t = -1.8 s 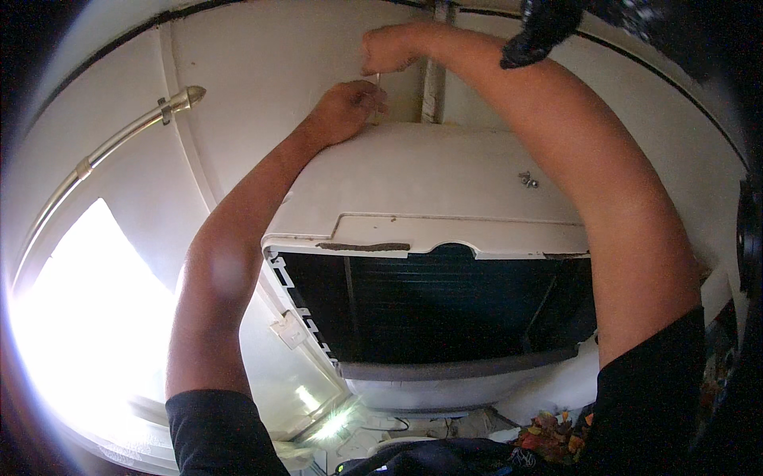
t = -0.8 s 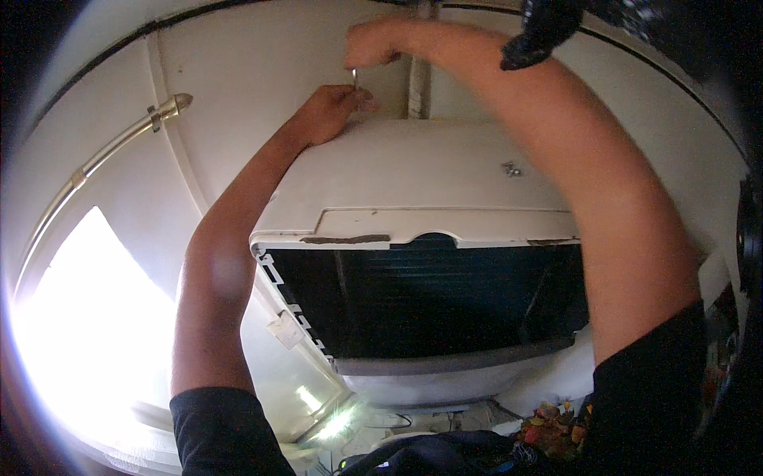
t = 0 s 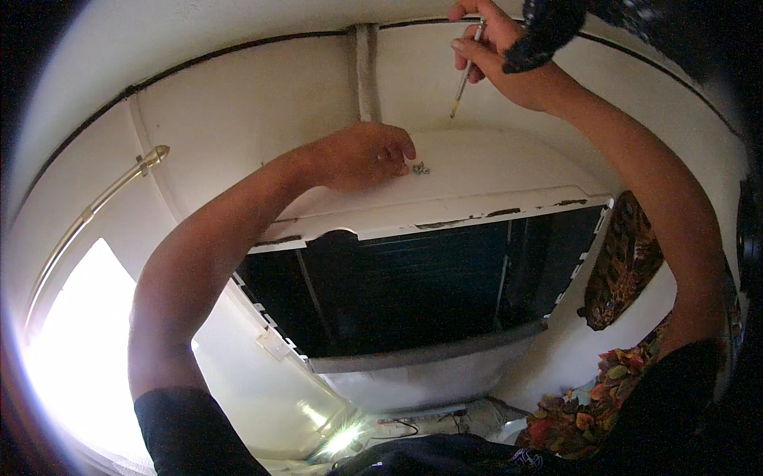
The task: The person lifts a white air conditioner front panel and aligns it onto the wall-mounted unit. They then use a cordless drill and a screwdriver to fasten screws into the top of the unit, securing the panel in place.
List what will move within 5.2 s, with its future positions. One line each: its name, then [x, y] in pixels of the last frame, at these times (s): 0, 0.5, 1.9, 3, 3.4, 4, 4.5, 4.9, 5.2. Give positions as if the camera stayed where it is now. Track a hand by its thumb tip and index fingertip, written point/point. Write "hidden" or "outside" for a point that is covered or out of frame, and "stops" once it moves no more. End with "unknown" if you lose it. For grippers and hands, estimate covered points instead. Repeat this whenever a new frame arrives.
thin metal screwdriver with yellow band: [467, 68] [469, 86] [525, 81] [496, 100] stops
small metal screw: hidden hidden [507, 111] [498, 126] stops
left hand: [403, 169]/[406, 161] [414, 155]/[410, 154] [509, 110]/[503, 116] [494, 126]/[483, 128] [499, 118]/[494, 124] [502, 119]/[491, 122] [502, 113]/[494, 120] [496, 117]/[493, 118] [499, 120]/[494, 120]
right hand: [457, 52]/[456, 40] [460, 73]/[458, 53] [526, 67]/[530, 52] [492, 90]/[492, 79] [490, 102]/[489, 87] [500, 92]/[496, 85] [492, 84]/[504, 88] [486, 79]/[506, 84] [486, 85]/[508, 85]

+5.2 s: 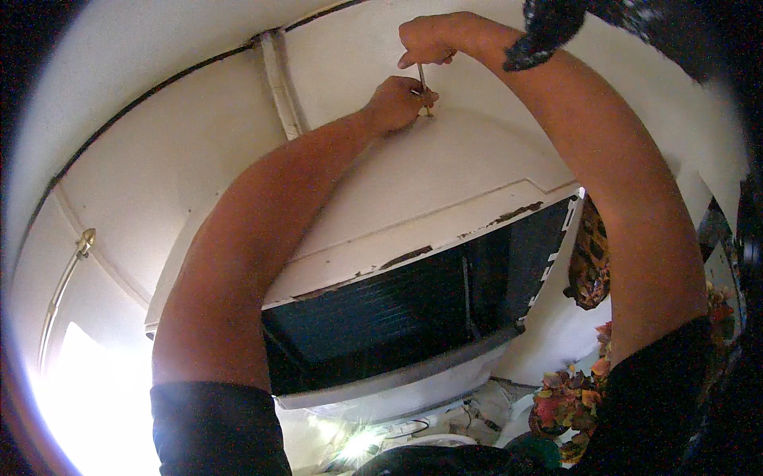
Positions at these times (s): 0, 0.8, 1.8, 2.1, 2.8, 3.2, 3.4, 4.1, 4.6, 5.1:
left hand: [431, 103]/[427, 103] [427, 98]/[425, 97] [429, 84]/[431, 91] [429, 88]/[428, 96] [426, 93]/[425, 100] [433, 102]/[424, 116] [433, 110]/[416, 126] [420, 118]/[419, 126] [423, 107]/[431, 110] [424, 108]/[430, 106]
right hand: [405, 67]/[433, 60] [406, 60]/[427, 61] [417, 53]/[431, 61] [419, 54]/[430, 62] [419, 58]/[428, 63] [413, 61]/[424, 68] [412, 63]/[423, 69] [413, 66]/[423, 70] [411, 62]/[421, 64] [409, 57]/[419, 58]

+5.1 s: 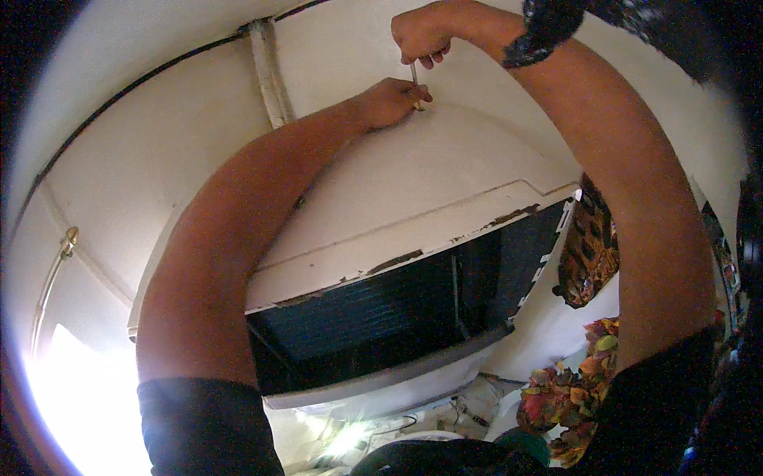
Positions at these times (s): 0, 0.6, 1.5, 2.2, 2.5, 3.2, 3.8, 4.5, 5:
thin metal screwdriver with yellow band: [414, 71] [437, 44] [499, 77] [481, 83] [481, 81] [478, 74] stops
small metal screw: [421, 109] [435, 86] [477, 118] stops
left hand: [420, 102]/[425, 100] [423, 99]/[431, 87] [461, 116]/[469, 117] [475, 115]/[474, 116] [482, 110]/[471, 116] [487, 94]/[483, 103] [485, 94]/[483, 90] [485, 83]/[483, 91] [488, 83]/[483, 91]
right hand: [406, 50]/[417, 52] [434, 28]/[443, 29] [501, 61]/[511, 68] [473, 71]/[488, 76] [478, 70]/[498, 71] [469, 60]/[495, 62] [458, 57]/[490, 57] [457, 53]/[488, 63] [462, 52]/[490, 60]

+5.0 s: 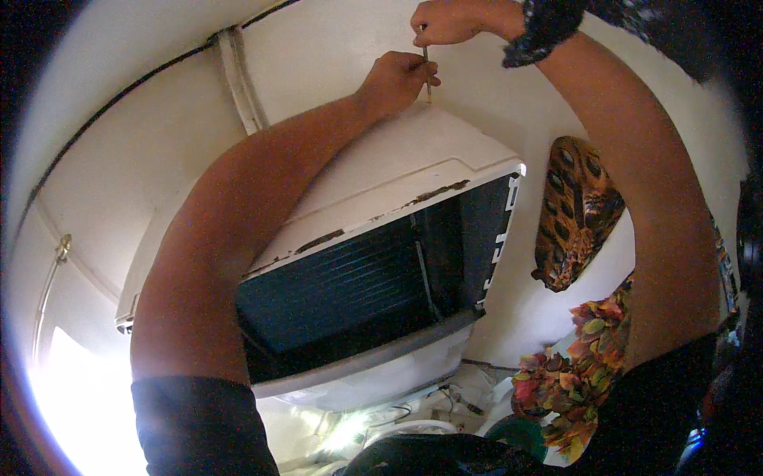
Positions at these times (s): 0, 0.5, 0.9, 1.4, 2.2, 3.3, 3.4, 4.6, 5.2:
thin metal screwdriver with yellow band: [426, 61] [434, 65] [387, 30] [261, 69] [238, 51] [247, 62] [246, 62] [260, 102] [259, 102]
small metal screw: hidden hidden hidden hidden [221, 115] [246, 108] [246, 105] [277, 137] [272, 138]
left hand: [435, 67]/[433, 76] [396, 85]/[392, 87] [254, 173]/[265, 162] [255, 172]/[257, 168] [212, 124]/[227, 104] [241, 117]/[241, 105] [246, 117]/[246, 105] [272, 129]/[276, 133] [273, 121]/[278, 125]
right hand: [408, 40]/[438, 44] [423, 52]/[426, 53] outside [266, 19]/[257, 2] [240, 1]/outside [239, 32]/[240, 27] [238, 37]/[239, 33] [245, 87]/[248, 85] [242, 96]/[261, 82]

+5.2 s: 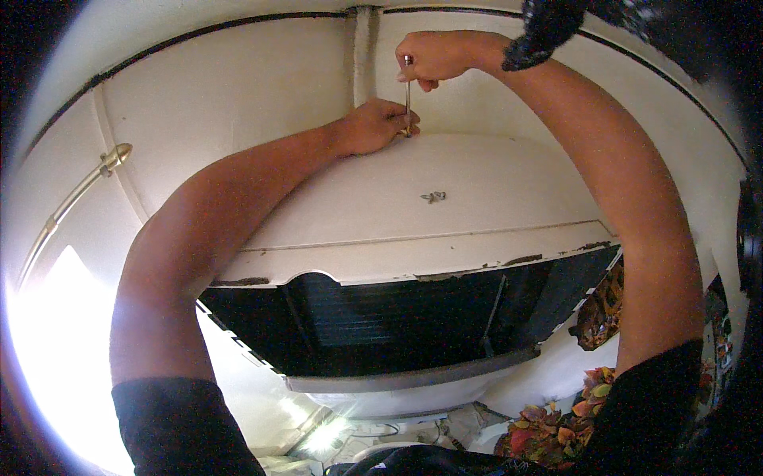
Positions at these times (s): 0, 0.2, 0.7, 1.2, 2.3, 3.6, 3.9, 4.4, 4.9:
thin metal screwdriver with yellow band: [408, 94] [404, 91] [404, 92] [409, 91] [420, 49] [541, 72] [543, 69] [549, 64] [527, 83]
small metal screw: hidden hidden hidden hidden hidden [430, 93] [438, 89] [443, 80] [494, 117]
left hand: [417, 118]/[413, 123] [414, 110]/[411, 112] [416, 108]/[412, 116] [419, 108]/[413, 117] [411, 163]/[407, 155] [430, 97]/[425, 95] [433, 92]/[431, 94] [440, 76]/[436, 82] [488, 123]/[485, 118]
right hand: [396, 82]/[413, 76] [393, 76]/[417, 74] [402, 71]/[420, 69] [398, 76]/[429, 73] [425, 30]/[447, 33] [579, 51]/[579, 80] [579, 50]/[577, 76] [583, 51]/[584, 71] [525, 63]/[541, 64]

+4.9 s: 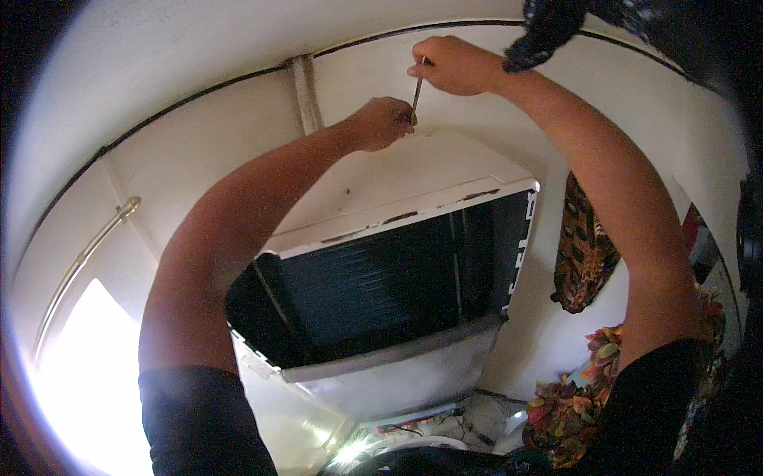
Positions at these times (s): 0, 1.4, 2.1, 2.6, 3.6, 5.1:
thin metal screwdriver with yellow band: [418, 88] [422, 105] [424, 104] [427, 104] [428, 103] [397, 114]
small metal screw: [411, 123] [429, 136] [428, 136] [430, 135] [431, 135] hidden
left hand: [406, 129]/[406, 126] [429, 125]/[424, 133] [431, 126]/[425, 135] [433, 127]/[426, 134] [436, 117]/[433, 123] [347, 201]/[356, 190]
right hand: [411, 73]/[429, 68] [410, 96]/[428, 97] [421, 91]/[429, 97] [422, 92]/[433, 98] [411, 94]/[436, 94] [408, 81]/[407, 66]

